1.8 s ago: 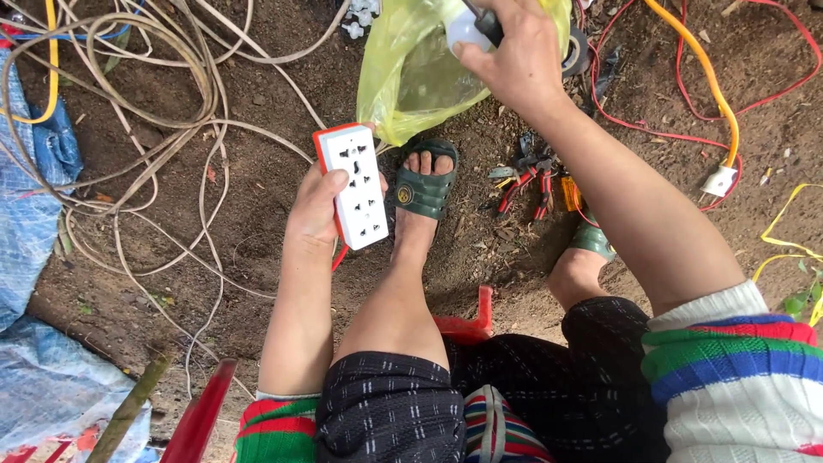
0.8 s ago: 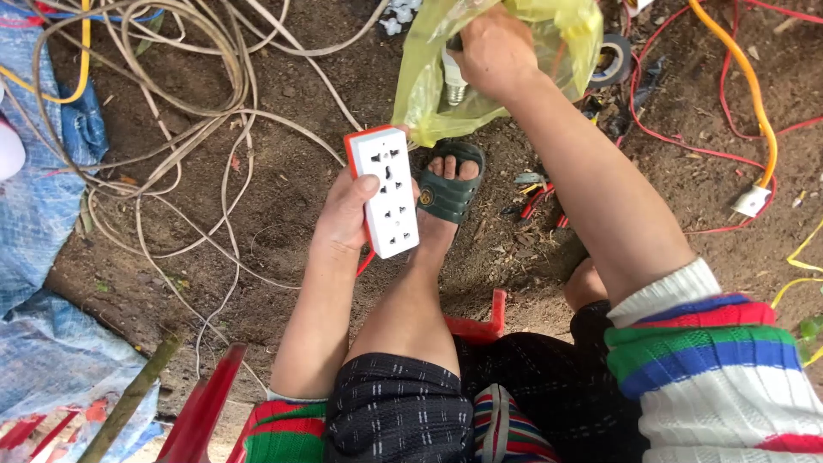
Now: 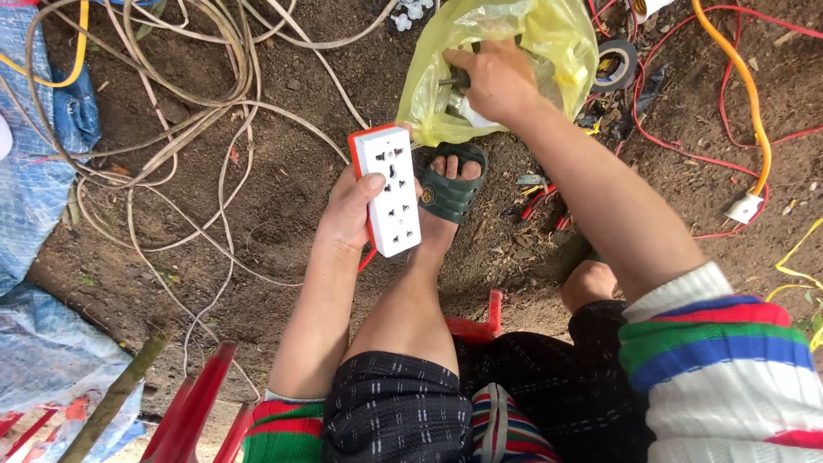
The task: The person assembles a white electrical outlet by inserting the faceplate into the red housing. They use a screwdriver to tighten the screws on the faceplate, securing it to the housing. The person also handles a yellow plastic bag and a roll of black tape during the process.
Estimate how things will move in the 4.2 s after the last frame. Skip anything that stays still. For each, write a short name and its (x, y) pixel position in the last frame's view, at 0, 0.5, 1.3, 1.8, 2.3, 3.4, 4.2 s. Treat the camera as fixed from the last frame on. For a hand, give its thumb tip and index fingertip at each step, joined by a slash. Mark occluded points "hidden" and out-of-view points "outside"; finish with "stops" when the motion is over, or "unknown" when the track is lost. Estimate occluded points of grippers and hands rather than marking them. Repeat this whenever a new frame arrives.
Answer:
white and red power outlet: (387, 189) (389, 191) (401, 195) (390, 190) (373, 179) (376, 188) (352, 149)
yellow plastic bag: (495, 64) (495, 64) (529, 59) (537, 60) (486, 56) (507, 70) (509, 38)
black-handled screwdriver: (459, 78) (517, 75) (583, 43) (594, 59) hidden (562, 102) (654, 121)
small white light bulb: (478, 113) (490, 55) stops
left hand: (383, 180)/(405, 134) (387, 181)/(405, 143) (400, 189)/(422, 141) (388, 188)/(408, 133) (364, 179)/(387, 111) (359, 179)/(398, 126) (327, 134)/(372, 78)
right hand: (480, 82)/(450, 56) (520, 79)/(505, 69) (583, 57)/(584, 70) (603, 65)/(601, 61) unknown

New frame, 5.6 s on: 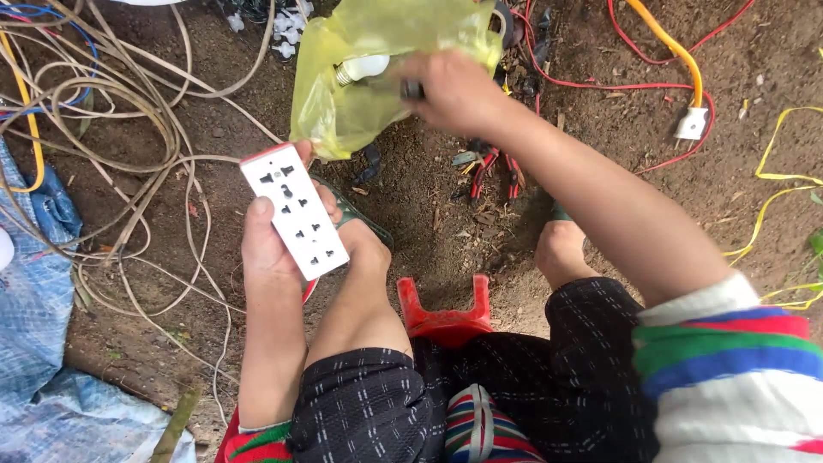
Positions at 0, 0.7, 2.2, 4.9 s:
white and red power outlet: (294, 211) (298, 216) (299, 225) (206, 203)
yellow plastic bag: (379, 67) (379, 67) (382, 74) (283, 70)
black-handled screwdriver: (410, 90) (467, 33) (403, 108) (408, 45)
small white light bulb: (365, 67) hidden (395, 118) (356, 46)
left hand: (267, 207)/(302, 147) (275, 213)/(307, 151) (278, 218)/(310, 167) (151, 212)/(196, 127)
right hand: (407, 100)/(387, 90) (451, 54)/(439, 26) (434, 104)/(407, 107) (402, 96)/(376, 77)

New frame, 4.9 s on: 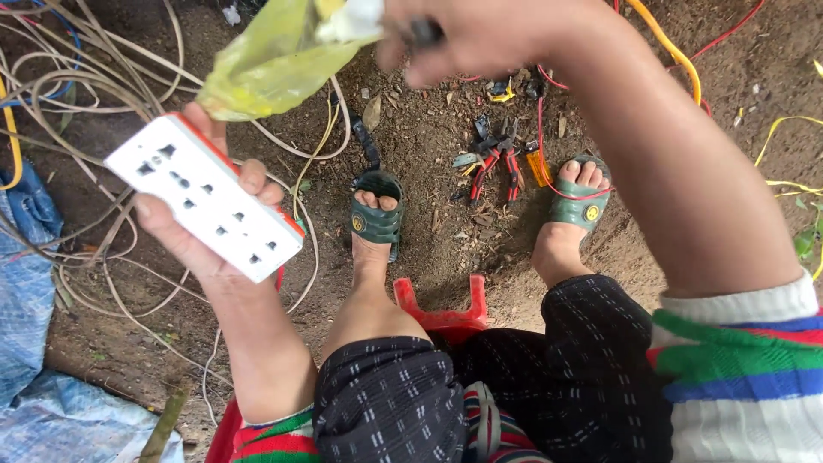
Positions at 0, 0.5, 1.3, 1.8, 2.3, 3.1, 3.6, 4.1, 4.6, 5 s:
white and red power outlet: (206, 197) (238, 195) (254, 199) (261, 199) (270, 202) (273, 202) (273, 207) (281, 224) (260, 227) (262, 224)
yellow plastic bag: (289, 54) (328, 48) (342, 41) (346, 42) (349, 50) (349, 54) (348, 66) (353, 73) (351, 76) (345, 82)
black-handled screwdriver: (422, 32) (511, 56) (585, 27) (506, 130) (522, 138) (517, 82) (516, 90) (452, 118) (505, 17) (399, 85)
roll of black tape: hidden (498, 29) (571, 12) (576, 22) stops
red-handled pliers: (498, 163) (498, 163) (498, 163) (498, 163) (507, 178) (500, 168) stops
left hand: (146, 206)/(194, 114) (185, 198)/(231, 123) (206, 199)/(253, 127) (213, 198)/(259, 126) (226, 199)/(270, 133) (229, 199)/(275, 132) (239, 195)/(270, 140) (259, 224)/(298, 169) (232, 227)/(270, 165) (233, 227)/(273, 162)
right hand: (414, 86)/(387, 65) (512, 70)/(504, 34) (575, 38)/(585, 22) (507, 146)/(505, 119) (518, 148)/(539, 142) (526, 85)/(520, 65) (525, 97)/(532, 94) (423, 133)/(428, 51) (464, 20)/(462, 9) (394, 61)/(382, 56)

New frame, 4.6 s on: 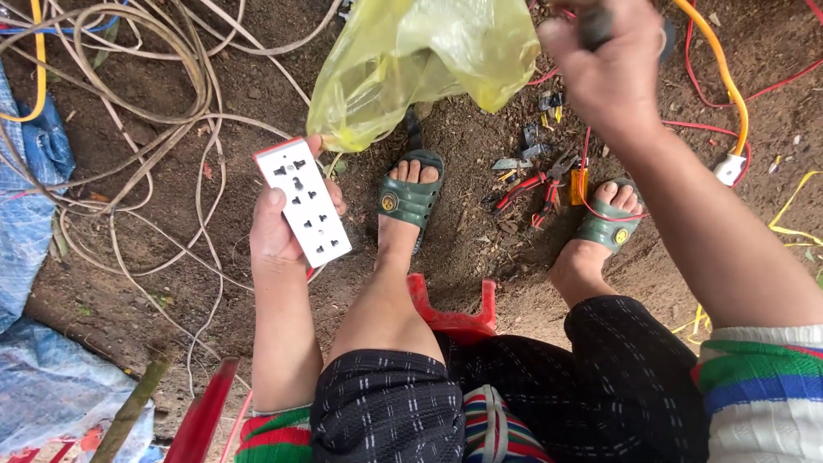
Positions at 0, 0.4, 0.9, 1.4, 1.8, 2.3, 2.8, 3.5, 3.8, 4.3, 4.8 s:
white and red power outlet: (304, 202) (308, 200) (272, 205) (237, 220) (219, 226) (224, 227) (227, 226) (228, 231) (227, 231) (259, 227) (394, 176)
black-handled screwdriver: (593, 28) (465, 80) (414, 181) (364, 153) (320, 128) (321, 133) (320, 131) (355, 147) (368, 153) (387, 162) (578, 182)
left hand: (281, 198)/(319, 139) (284, 198)/(324, 137) (240, 195)/(287, 136) (198, 204)/(247, 155) (186, 214)/(229, 162) (191, 217)/(233, 163) (193, 215)/(237, 162) (194, 226)/(242, 167) (195, 228)/(243, 167) (230, 219)/(280, 159) (382, 148)/(428, 120)
right hand: (549, 24)/(551, 13) (465, 54)/(453, 46) (425, 182)/(403, 179) (354, 119)/(362, 121) (367, 106)/(338, 103) (364, 114)/(348, 110) (361, 97)/(338, 105) (367, 124)/(364, 109) (358, 118)/(357, 115) (390, 173)/(389, 162) (520, 201)/(514, 186)

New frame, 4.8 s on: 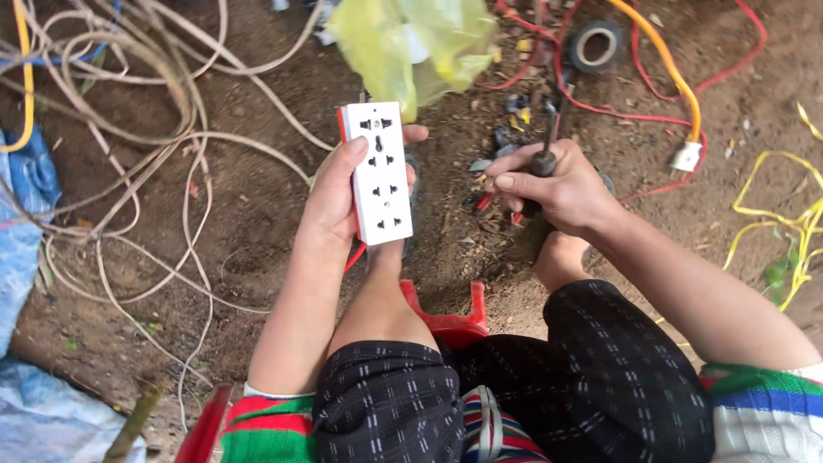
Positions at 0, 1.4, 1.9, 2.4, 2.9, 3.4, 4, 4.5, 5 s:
white and red power outlet: (377, 172) (440, 185) (437, 185) (435, 184) (439, 186) (437, 187) (423, 185) stops
black-handled screwdriver: (544, 162) (484, 237) (539, 215) (500, 232) (493, 229) stops
left hand: (364, 146)/(403, 120) (448, 167)/(469, 141) (439, 164)/(465, 135) (439, 164)/(463, 134) (452, 171)/(467, 138) (454, 170)/(463, 142) (437, 166)/(440, 153) (434, 167)/(437, 154) (438, 171)/(436, 143)
right hand: (495, 186)/(488, 173) (456, 227)/(458, 223) (516, 231)/(505, 174) (517, 240)/(498, 218) (513, 239)/(489, 218) (520, 241)/(506, 222) (515, 233)/(508, 217) (515, 245)/(504, 224) (517, 242)/(510, 222)

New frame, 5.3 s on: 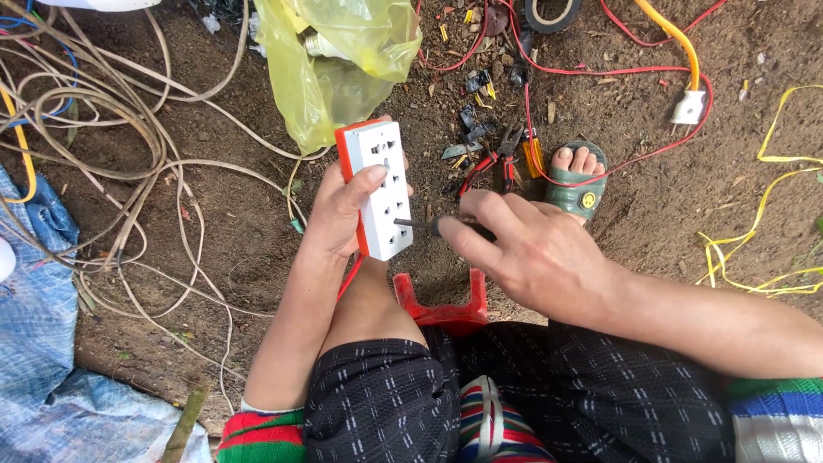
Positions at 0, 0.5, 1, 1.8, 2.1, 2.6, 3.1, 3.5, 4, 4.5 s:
white and red power outlet: (377, 189) (377, 189) (374, 188) (367, 185) stops
black-handled screwdriver: (438, 228) (438, 231) (440, 226) (438, 218) (437, 209) (438, 217) (434, 218) stops
left hand: (380, 173)/(389, 134) (371, 165)/(381, 123) (374, 165)/(380, 127) (393, 170)/(380, 141) (393, 165)/(380, 141) (393, 172)/(379, 140) (395, 179)/(376, 135) (391, 169)/(378, 144) stops
right hand: (482, 236)/(451, 220) (466, 245)/(455, 229) (451, 242)/(459, 215) (455, 231)/(444, 215) (451, 213)/(438, 195) (440, 222)/(428, 207) (442, 218)/(435, 216) (453, 220)/(437, 208) (461, 223)/(442, 214) (460, 223)/(443, 214)

